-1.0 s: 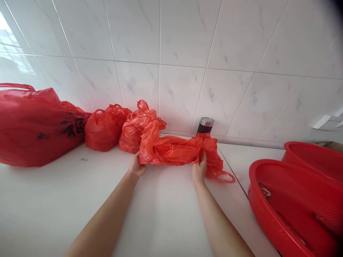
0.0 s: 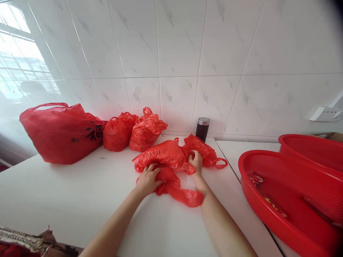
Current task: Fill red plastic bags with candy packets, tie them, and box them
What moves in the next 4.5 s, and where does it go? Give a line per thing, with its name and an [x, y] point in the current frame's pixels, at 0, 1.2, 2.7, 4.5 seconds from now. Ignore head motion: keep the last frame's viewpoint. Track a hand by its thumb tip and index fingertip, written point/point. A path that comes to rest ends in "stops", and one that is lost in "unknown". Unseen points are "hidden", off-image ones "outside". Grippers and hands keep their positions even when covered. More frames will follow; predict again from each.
red plastic bag: [170, 184] [179, 173] [164, 210] [196, 234]
bundle of empty red plastic bags: [163, 155] [174, 141] stops
left hand: [162, 181]/[163, 169] [164, 193]/[160, 184] [118, 174]/[133, 161] [173, 196]/[174, 185]
right hand: [192, 156]/[191, 152] [186, 174]/[182, 173] [190, 227]/[191, 218] unknown

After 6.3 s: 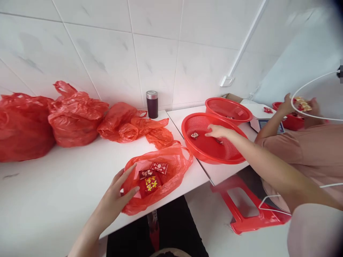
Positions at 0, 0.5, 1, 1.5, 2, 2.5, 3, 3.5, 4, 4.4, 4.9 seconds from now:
red plastic bag: [156, 178] [154, 180] [157, 177] [145, 182] [134, 162] [132, 169] [118, 172] [118, 184] [122, 171] [118, 186] [129, 162]
handful of red candy packets: [217, 139] [199, 137] [185, 131] [143, 178] hidden hidden hidden hidden hidden hidden hidden
left hand: [137, 184]/[134, 165] [118, 192]/[105, 175] [119, 190]/[119, 193] [93, 191]/[103, 200] [21, 151]/[41, 155] [51, 130]/[62, 138] [117, 149]/[123, 133] [106, 136]/[108, 158] [100, 160]/[114, 156] [106, 155]/[120, 144] [95, 162]/[105, 168]
right hand: [205, 135]/[208, 130] [200, 138]/[196, 130] [183, 138]/[177, 132] [175, 160]/[166, 154] [174, 114]/[172, 106] [159, 111]/[157, 104] [104, 133]/[93, 129] [115, 145]/[108, 140] [115, 139]/[105, 133] [112, 153]/[115, 155] [138, 146]/[146, 146]

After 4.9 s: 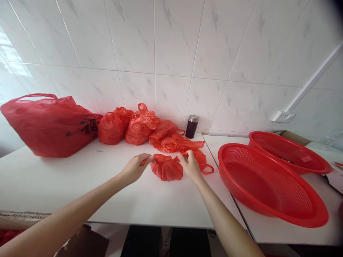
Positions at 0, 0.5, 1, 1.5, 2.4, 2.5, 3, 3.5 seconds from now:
red plastic bag: [167, 168] [166, 170] [168, 166] [168, 166] [166, 164] [166, 165] [166, 167] [21, 187]
left hand: [152, 157]/[154, 165] [159, 155]/[161, 156] [159, 156]/[155, 156] [157, 153]/[157, 155] [145, 150]/[150, 152] [143, 147]/[146, 145] [167, 158]/[165, 158] [19, 158]/[20, 162]
right hand: [179, 156]/[184, 158] [176, 164]/[180, 163] [182, 165]/[181, 161] [183, 164]/[182, 161] [183, 162]/[185, 162] [183, 162]/[186, 161] [185, 159]/[190, 158] [183, 163]/[188, 160]

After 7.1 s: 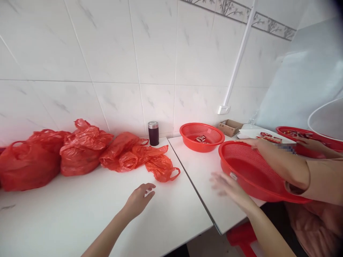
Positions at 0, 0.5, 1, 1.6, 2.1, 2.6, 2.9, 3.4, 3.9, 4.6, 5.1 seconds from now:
red plastic bag: [160, 167] [160, 167] [156, 183] [141, 194] [152, 205] [139, 194] [140, 198] [142, 209] [141, 208] [144, 219] [150, 219]
red plastic colander basket: [202, 136] [190, 140] [172, 153] [172, 153] [172, 153] [172, 153] [172, 153] [172, 153] [183, 160] [190, 167] [190, 167]
handful of red and white candy packets: [201, 138] [201, 138] [201, 138] [201, 138] [201, 138] [201, 138] [201, 138] [201, 138] [199, 152] [196, 168] [146, 181]
left hand: [153, 191]/[155, 188] [156, 189]/[158, 171] [147, 189]/[147, 194] [90, 204]/[89, 214] [131, 214]/[132, 209] [108, 205]/[118, 188] [116, 212]/[127, 181] [97, 220]/[113, 191] [97, 227]/[113, 194] [103, 222]/[114, 198] [112, 226]/[119, 194]
right hand: [215, 176]/[212, 173] [184, 152]/[184, 148] [166, 188]/[163, 180] [181, 173]/[177, 177] [176, 183]/[172, 193] [188, 209]/[184, 219] [155, 202]/[142, 209] [159, 178]/[154, 174] [169, 163]/[170, 158] [194, 175]/[191, 167] [143, 193]/[146, 180]

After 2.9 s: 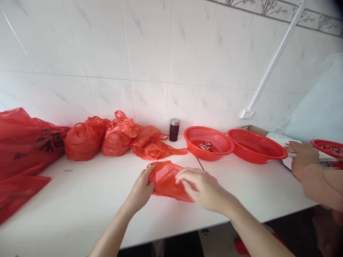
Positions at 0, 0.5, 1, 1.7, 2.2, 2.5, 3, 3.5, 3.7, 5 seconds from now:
red plastic bag: [169, 181] [170, 190] [169, 188] [172, 197] [177, 198] [166, 195] [166, 195] [164, 197] [164, 196] [159, 188]
red plastic colander basket: [208, 143] [208, 143] [210, 154] [213, 163] stops
handful of red and white candy packets: [205, 146] [205, 146] [211, 158] [216, 166] [179, 166] [163, 192] [168, 193] [168, 193] [168, 193] hidden
small wrapped candies: hidden hidden hidden [219, 176] [219, 176] [219, 176] [219, 176] [221, 176] [215, 165] hidden
left hand: [152, 186]/[159, 165] [139, 188]/[148, 171] [141, 193]/[148, 173] [144, 190]/[149, 176] [151, 195]/[152, 174] [143, 198]/[144, 175] [144, 196]/[146, 176] [144, 191]/[142, 178] [140, 191]/[139, 179] [133, 174]/[132, 172]
right hand: [187, 183]/[177, 186] [186, 166]/[181, 163] [193, 157]/[193, 153] [213, 173]/[210, 165] [177, 175]/[178, 165] [168, 192]/[167, 187] [199, 164]/[195, 153] [222, 184]/[218, 178] [218, 172]/[216, 171] [204, 169]/[192, 170]

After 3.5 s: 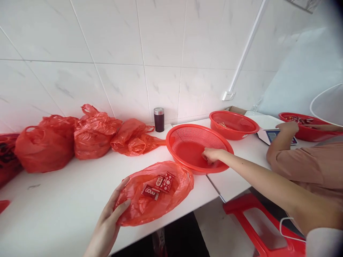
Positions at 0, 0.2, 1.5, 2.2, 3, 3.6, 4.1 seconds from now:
red plastic bag: [154, 193] [153, 192] [145, 188] [136, 182] [106, 213] [99, 213] [132, 204]
small wrapped candies: [209, 159] [202, 151] hidden hidden hidden hidden hidden
left hand: [129, 194]/[127, 178] [124, 195]/[124, 181] [110, 180]/[110, 178] [66, 171]/[73, 174] [139, 166]/[141, 159] [124, 170]/[127, 180] [121, 173]/[127, 167]
right hand: [210, 166]/[206, 161] [205, 156]/[204, 155] [191, 158]/[179, 161] [164, 125]/[162, 127] [92, 146]/[88, 147] [119, 182]/[122, 171] [126, 169]/[122, 168]

